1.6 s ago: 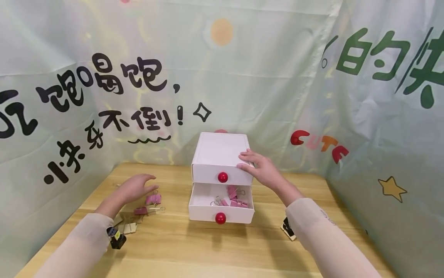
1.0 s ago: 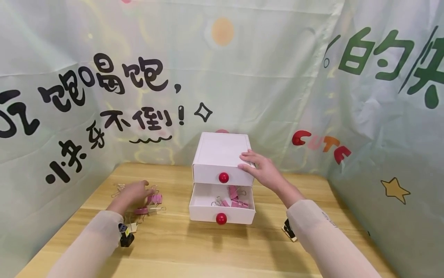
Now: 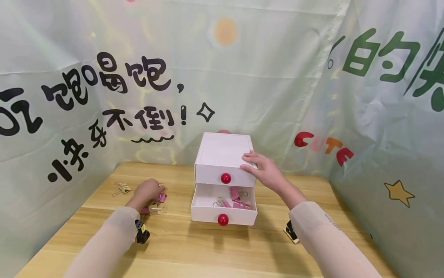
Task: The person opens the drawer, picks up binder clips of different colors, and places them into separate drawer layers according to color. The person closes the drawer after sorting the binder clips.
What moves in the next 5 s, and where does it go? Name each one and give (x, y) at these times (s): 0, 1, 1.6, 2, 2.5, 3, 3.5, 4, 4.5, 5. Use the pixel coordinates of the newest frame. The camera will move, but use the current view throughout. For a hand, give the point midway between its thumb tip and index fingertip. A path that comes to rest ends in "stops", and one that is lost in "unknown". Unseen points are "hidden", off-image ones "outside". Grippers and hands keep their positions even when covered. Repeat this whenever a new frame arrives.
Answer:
pink binder clip: (161, 197) (162, 190) (170, 187) (180, 189) (195, 194) (205, 197) (207, 200) stops
left hand: (163, 194) (167, 185) (176, 183) (187, 186) (203, 190) (212, 194) (213, 201) (215, 201) (205, 194) (185, 192)

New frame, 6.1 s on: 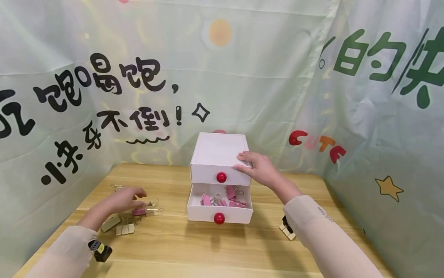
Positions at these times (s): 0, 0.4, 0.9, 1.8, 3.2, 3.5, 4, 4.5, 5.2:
pink binder clip: (139, 212) (139, 212) (140, 215) (141, 220) (147, 213) (148, 206) (151, 194) (166, 188) (192, 187)
left hand: (149, 203) (146, 204) (150, 208) (151, 215) (150, 215) (152, 208) (157, 198) (171, 190) (197, 189)

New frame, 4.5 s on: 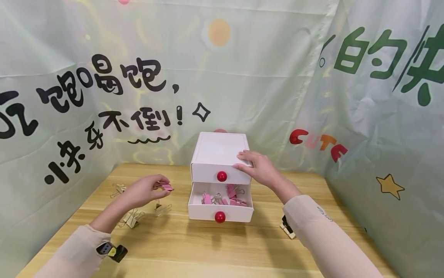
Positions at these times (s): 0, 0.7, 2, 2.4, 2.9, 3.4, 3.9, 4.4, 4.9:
pink binder clip: (167, 187) (193, 186) (209, 190) (209, 194) (212, 198) stops
left hand: (172, 189) (197, 188) (211, 193) (210, 197) (213, 196) (216, 207) (220, 229) (225, 238) (227, 225)

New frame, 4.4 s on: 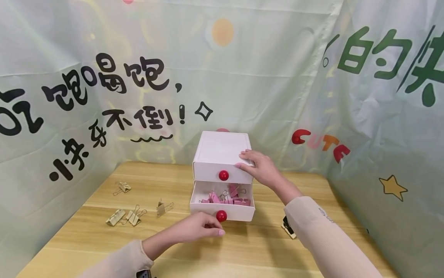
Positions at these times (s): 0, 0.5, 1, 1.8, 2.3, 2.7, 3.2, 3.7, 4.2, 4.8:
white drawer with red knob: (222, 205) (222, 205) (223, 199) (222, 190) stops
white drawer with red knob: hidden hidden hidden (223, 205) (223, 205) (223, 205) (221, 204) (222, 205) (221, 209) (220, 217)
left hand: (226, 236) (228, 224) (229, 213) (230, 196) (228, 206) (223, 211) (228, 208) (228, 208) (228, 215) (227, 231)

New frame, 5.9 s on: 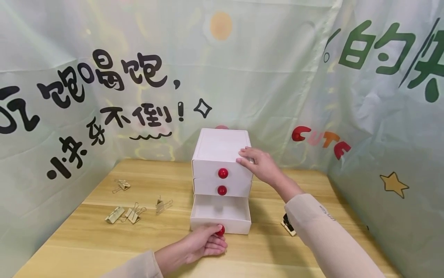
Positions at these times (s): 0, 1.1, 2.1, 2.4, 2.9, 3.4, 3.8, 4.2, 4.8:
pale yellow binder clip: (161, 206) (161, 206) hidden hidden (159, 203) (163, 198) (174, 193) (189, 195) (206, 210)
left hand: (228, 234) (207, 236) (176, 197) (169, 195) (164, 205) (172, 200) (186, 196) (200, 200) (215, 216)

